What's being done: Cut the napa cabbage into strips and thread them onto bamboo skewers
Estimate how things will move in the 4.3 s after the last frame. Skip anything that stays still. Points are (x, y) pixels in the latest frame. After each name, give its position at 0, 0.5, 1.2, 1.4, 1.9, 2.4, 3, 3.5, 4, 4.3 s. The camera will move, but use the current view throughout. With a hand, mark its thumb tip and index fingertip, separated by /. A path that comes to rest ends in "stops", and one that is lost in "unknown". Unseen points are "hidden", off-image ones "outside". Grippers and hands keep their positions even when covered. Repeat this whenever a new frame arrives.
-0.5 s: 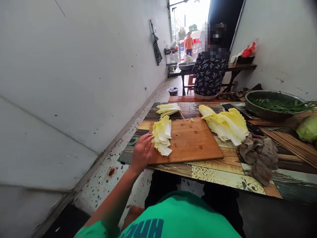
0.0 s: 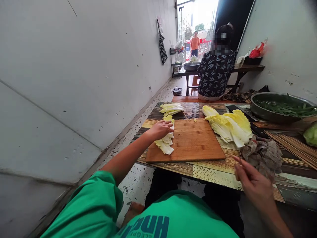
thin bamboo skewer: hidden (219, 162) (217, 168) (222, 162) (225, 168) (214, 161) (220, 170) (229, 175) (231, 176) (232, 177)
napa cabbage strip: hidden (173, 130) (174, 135) (174, 134) (194, 159) (196, 165) (186, 161) stops
left hand: (168, 131)/(173, 133) (173, 130)/(178, 133) (175, 142)/(180, 138) (174, 134)/(179, 134) (192, 145)/(192, 128) (199, 158)/(201, 159) (189, 147)/(190, 148) (189, 148)/(190, 150) (190, 149)/(190, 152) (191, 149)/(190, 152)
right hand: (234, 165)/(232, 156) (222, 174)/(218, 169) (220, 176)/(214, 171) (223, 175)/(218, 163) (212, 174)/(211, 164) (199, 168)/(196, 168) (226, 180)/(214, 166) (228, 177)/(215, 165) (230, 179)/(217, 166) (231, 180)/(217, 167)

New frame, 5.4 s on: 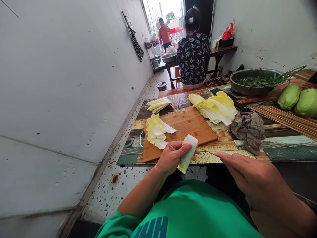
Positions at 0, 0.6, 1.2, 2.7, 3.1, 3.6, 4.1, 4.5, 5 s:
thin bamboo skewer: (229, 161) (225, 159) (216, 160) (218, 159) (218, 160) (221, 162) stops
napa cabbage strip: (187, 153) (187, 153) (199, 160) (207, 163) (206, 164) (209, 170) (209, 173) stops
napa cabbage strip: (165, 126) (165, 126) (165, 126) (178, 154) (175, 155) (175, 156) (175, 160) (176, 157) (178, 158)
left hand: (193, 145)/(194, 151) (195, 147)/(199, 154) (205, 155)/(208, 163) (175, 136)/(179, 141) (176, 138)/(183, 143) (181, 143)/(186, 147) (181, 155)/(182, 150) (183, 151)/(183, 147) (182, 150)/(184, 151)
right hand: (227, 162)/(212, 156) (215, 158)/(205, 154) (214, 159)/(205, 160) (224, 167)/(220, 165) (224, 164)/(219, 164) (224, 166)/(220, 168) (222, 167)/(221, 173) (224, 167)/(224, 175) (225, 167)/(224, 174)

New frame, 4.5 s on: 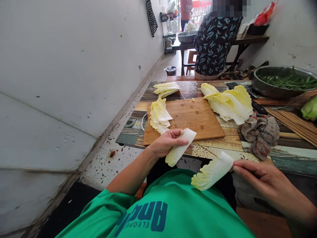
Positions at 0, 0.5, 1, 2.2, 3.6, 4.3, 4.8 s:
thin bamboo skewer: (229, 163) (230, 163) (231, 164) hidden (226, 155) (209, 130) (212, 130)
napa cabbage strip: (213, 171) (214, 171) (214, 171) hidden (207, 165) (208, 121) (209, 121)
napa cabbage strip: (180, 147) (182, 148) (182, 147) (186, 145) (194, 155) (200, 120) (202, 119)
left hand: (190, 142)/(189, 138) (190, 142)/(189, 142) (190, 140)/(190, 142) (196, 140)/(195, 145) (210, 147)/(200, 154) (197, 133)/(201, 120) (197, 140)/(199, 132)

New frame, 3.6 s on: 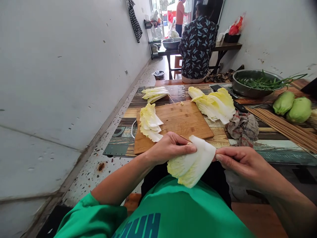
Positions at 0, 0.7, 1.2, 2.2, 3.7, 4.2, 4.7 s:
thin bamboo skewer: (215, 155) (199, 132) (201, 132) (207, 130) (217, 149) (210, 155) (216, 157)
napa cabbage strip: (199, 167) (197, 123) (198, 124) (200, 124) (207, 151) (201, 160) (206, 166)
napa cabbage strip: (186, 159) (190, 123) (192, 122) (196, 120) (199, 142) (192, 152) (198, 156)
napa cabbage strip: hidden hidden hidden hidden (164, 129) (170, 147) (170, 143)
left hand: (200, 150)/(192, 158) (188, 136)/(190, 123) (189, 142)/(190, 134) (163, 122)/(162, 108) (167, 103)/(165, 112) (175, 131)/(175, 132) (172, 133)/(173, 131)
right hand: (216, 157)/(212, 166) (201, 134)/(198, 134) unknown

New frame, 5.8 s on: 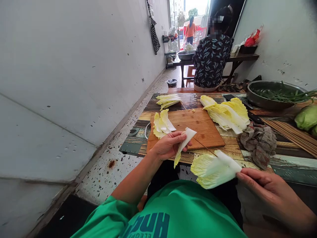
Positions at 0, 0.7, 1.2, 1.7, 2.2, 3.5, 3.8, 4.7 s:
thin bamboo skewer: (231, 167) (228, 165) (226, 163) (232, 162) (234, 161) (238, 168) (238, 166) (235, 165)
napa cabbage strip: (219, 177) (214, 177) (210, 177) (218, 168) (220, 167) (222, 179) (223, 176) (220, 178)
napa cabbage strip: (210, 165) (206, 165) (203, 166) (211, 157) (212, 156) (214, 167) (215, 165) (213, 166)
napa cabbage strip: (184, 144) (189, 146) (195, 150) (205, 146) (207, 144) (205, 156) (209, 152) (205, 153)
napa cabbage strip: hidden hidden hidden hidden (169, 122) (197, 139) (190, 139) (189, 139)
left hand: (188, 136)/(189, 138) (194, 141)/(193, 146) (204, 150)/(201, 153) (172, 134)/(175, 130) (178, 125)/(178, 127) (200, 133)/(198, 130) (194, 130)/(191, 129) (195, 132)/(190, 133)

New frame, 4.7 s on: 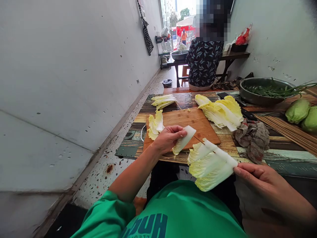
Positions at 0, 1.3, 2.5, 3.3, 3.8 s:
thin bamboo skewer: (230, 163) (225, 163) (213, 145) (216, 143) (183, 94)
napa cabbage strip: (216, 177) (211, 178) (211, 132) (213, 131) (172, 96)
napa cabbage strip: (209, 165) (203, 168) (205, 130) (206, 129) (168, 91)
napa cabbage strip: (201, 153) (197, 157) (199, 127) (200, 127) (163, 86)
napa cabbage strip: (184, 139) (189, 149) (193, 123) (195, 122) (159, 81)
left hand: (189, 132)/(185, 134) (196, 143)/(192, 144) (198, 150)/(198, 136) (196, 148)/(198, 132) (154, 144)/(152, 133)
right hand: (232, 172)/(233, 182) (228, 167)/(233, 180) (216, 148)/(214, 145) (224, 146)/(218, 142) (182, 93)/(182, 98)

